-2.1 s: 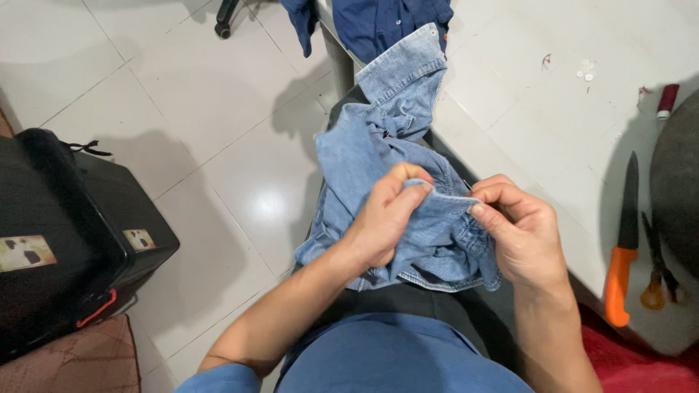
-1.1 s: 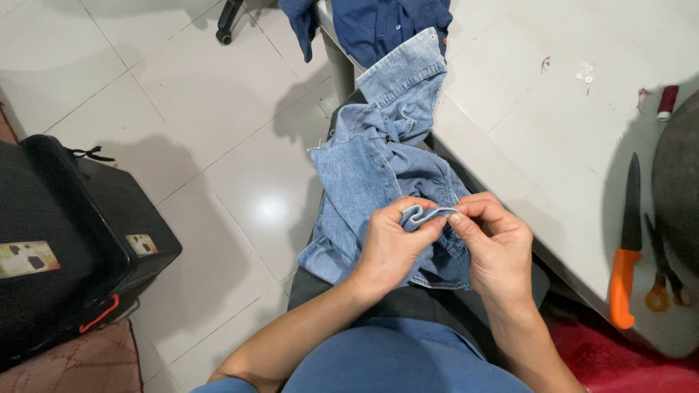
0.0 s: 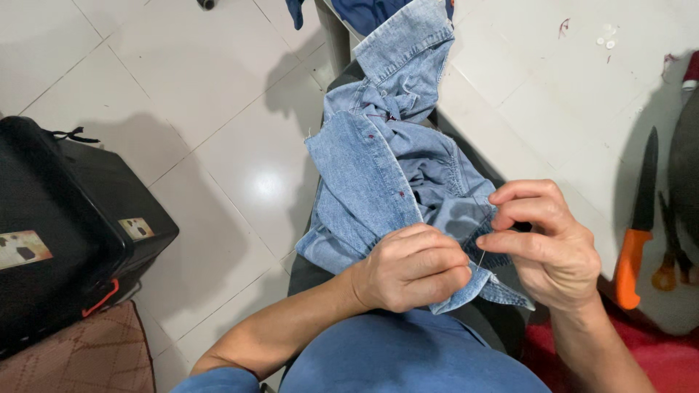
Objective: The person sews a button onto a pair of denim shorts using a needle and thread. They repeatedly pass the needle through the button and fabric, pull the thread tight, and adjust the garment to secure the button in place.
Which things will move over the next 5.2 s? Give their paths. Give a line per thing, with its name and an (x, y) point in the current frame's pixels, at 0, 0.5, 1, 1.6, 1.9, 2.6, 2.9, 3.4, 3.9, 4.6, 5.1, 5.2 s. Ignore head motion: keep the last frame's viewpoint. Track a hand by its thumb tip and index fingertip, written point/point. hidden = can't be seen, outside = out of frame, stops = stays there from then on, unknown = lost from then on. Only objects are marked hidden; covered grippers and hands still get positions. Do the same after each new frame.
sewing needle with red thread: (482, 255) (473, 233) hidden hidden hidden (472, 212) (465, 202) (460, 200) (458, 197) hidden hidden hidden
left hand: (463, 282)/(464, 273) (457, 254)/(457, 238) (455, 225)/(458, 221) (450, 198)/(450, 198) (446, 191)/(446, 193) (442, 193)/(444, 193) (447, 195)/(445, 196) (447, 197)/(444, 195) (444, 198)/(443, 194) (444, 208)/(445, 197) (453, 222)/(455, 208) (452, 225)/(457, 211)
right hand: (476, 250)/(480, 239) (478, 229)/(479, 226) (470, 222)/(470, 215) (474, 222)/(478, 205) (505, 252)/(503, 238) (507, 197)/(508, 195) (476, 203)/(473, 200) (468, 212)/(468, 199) (468, 212)/(465, 197) (465, 209)/(464, 197) (470, 206)/(473, 199) (487, 203)/(488, 194)

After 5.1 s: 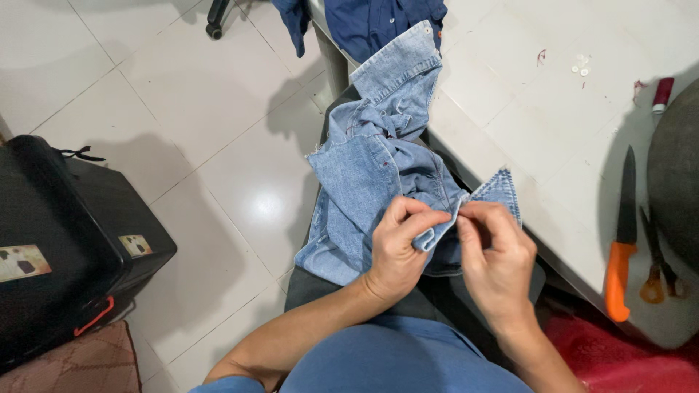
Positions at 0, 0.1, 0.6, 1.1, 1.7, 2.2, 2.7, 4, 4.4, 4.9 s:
sewing needle with red thread: hidden hidden (446, 162) hidden hidden (483, 168) (447, 235) hidden hidden hidden
left hand: (443, 230)/(445, 216) (443, 233)/(447, 220) (446, 227)/(447, 216) (429, 208)/(439, 201) (412, 231)/(419, 223) (427, 230)/(428, 219) (432, 256)/(435, 246) (436, 227)/(436, 222) (430, 214)/(431, 215) (426, 200)/(428, 197)
right hand: (460, 215)/(462, 208) (474, 211)/(476, 202) (453, 155)/(449, 159) (545, 57)/(550, 63) (671, 15)/(653, 17) (496, 146)/(491, 147) (456, 223)/(450, 226) (450, 219)/(447, 219) (457, 200)/(450, 193) (447, 224)/(448, 216)

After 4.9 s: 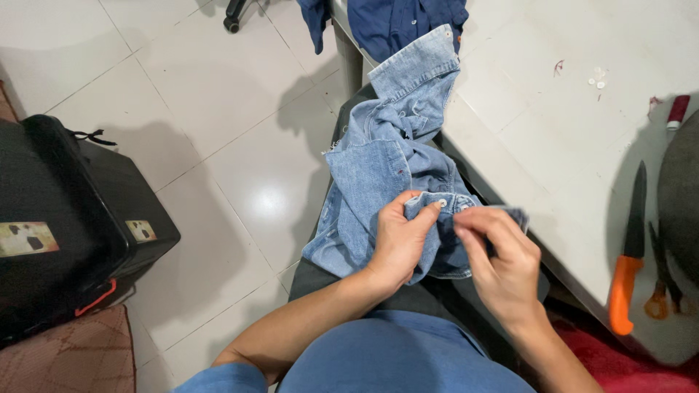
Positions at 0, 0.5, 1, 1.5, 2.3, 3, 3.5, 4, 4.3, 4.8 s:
sewing needle with red thread: hidden (443, 203) hidden hidden (437, 197) hidden hidden (488, 138) (591, 54) (575, 49)
left hand: (440, 203)/(442, 201) (437, 203)/(438, 202) (425, 198)/(423, 200) (421, 195)/(420, 194) (423, 198)/(422, 194) (430, 208)/(430, 198) (444, 231)/(450, 221) (442, 221)/(442, 213) (435, 210)/(436, 199) (438, 212)/(435, 207)
right hand: (461, 229)/(463, 221) (448, 205)/(454, 203) (687, 83)/(693, 81) unknown

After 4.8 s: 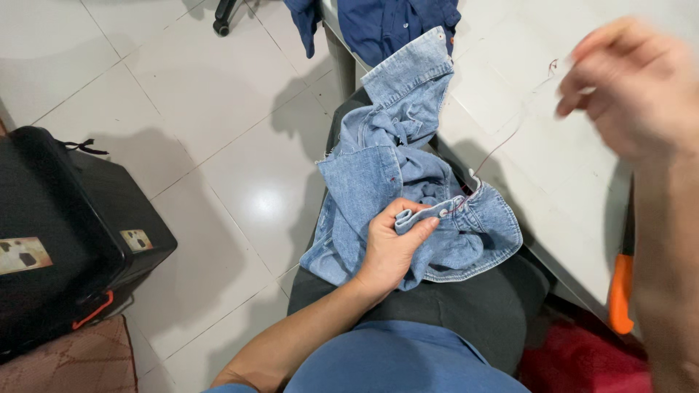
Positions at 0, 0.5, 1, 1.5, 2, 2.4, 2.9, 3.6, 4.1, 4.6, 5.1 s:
sewing needle with red thread: (568, 59) (515, 107) (467, 152) (465, 160) (462, 168) (461, 175) (450, 236) (453, 243) (448, 227) hidden hidden
left hand: (434, 221)/(431, 217) (433, 223)/(430, 218) (432, 214)/(434, 203) (421, 203)/(427, 197) (424, 207)/(424, 200) (433, 234)/(433, 222) (440, 254)/(441, 255) (441, 259)/(443, 256) (437, 243)/(433, 234) (438, 234)/(434, 228) (437, 230)/(433, 225)
right hand: (579, 68)/(569, 74) (469, 178)/(468, 175) (480, 152)/(478, 146) (656, 23)/(636, 19) (641, 36)/(639, 30) (478, 158)/(474, 165) (465, 229)/(451, 227) (466, 239)/(453, 233) (460, 220)/(450, 218) stops

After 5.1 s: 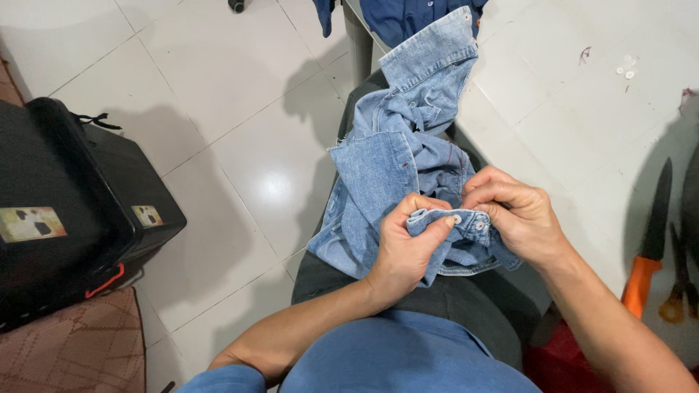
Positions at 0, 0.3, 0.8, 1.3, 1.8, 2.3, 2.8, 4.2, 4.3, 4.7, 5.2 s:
sewing needle with red thread: hidden hidden hidden (486, 230) (483, 248) (476, 226) hidden hidden hidden hidden (460, 189)
left hand: (451, 221)/(447, 216) (450, 221)/(446, 215) (450, 222)/(445, 217) (466, 265)/(476, 254) (469, 274)/(477, 267) (462, 243)/(465, 233) (458, 225)/(456, 218) (431, 180)/(439, 178) (428, 179)/(436, 178) (423, 180)/(431, 178) (436, 189)/(435, 183)
right hand: (479, 209)/(468, 211) (479, 209)/(469, 210) (478, 214)/(469, 215) (503, 224)/(493, 218) (495, 247)/(492, 239) (494, 223)/(482, 222) (479, 209)/(471, 206) outside outside (662, 68)/(661, 63) (468, 192)/(470, 188)

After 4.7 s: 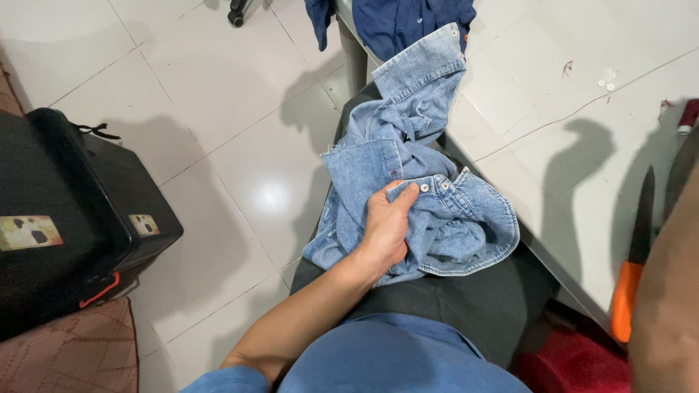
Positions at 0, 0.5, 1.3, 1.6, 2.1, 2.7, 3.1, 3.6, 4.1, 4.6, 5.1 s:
sewing needle with red thread: hidden (452, 192) (447, 197) (474, 177) (524, 138) (596, 82) (554, 106) (511, 129) (477, 148) (465, 213) (468, 249)
left hand: (417, 184)/(425, 182) (430, 193)/(429, 186) (432, 197)/(430, 190) (436, 209)/(435, 200) (451, 238)/(458, 228) (442, 213)/(444, 203) (435, 205)/(442, 201) (434, 204)/(440, 202) (450, 226)/(450, 212) (451, 241)/(452, 228) (446, 268)/(459, 266)
right hand: (647, 76)/(646, 71) (460, 196)/(462, 192) (454, 205)/(456, 200) (446, 204)/(449, 202) (470, 216)/(468, 205) (607, 75)/(604, 90) (686, 38)/(680, 48) (669, 65)/(671, 60) (497, 141)/(493, 139) (480, 210)/(470, 206) (490, 239)/(476, 238)

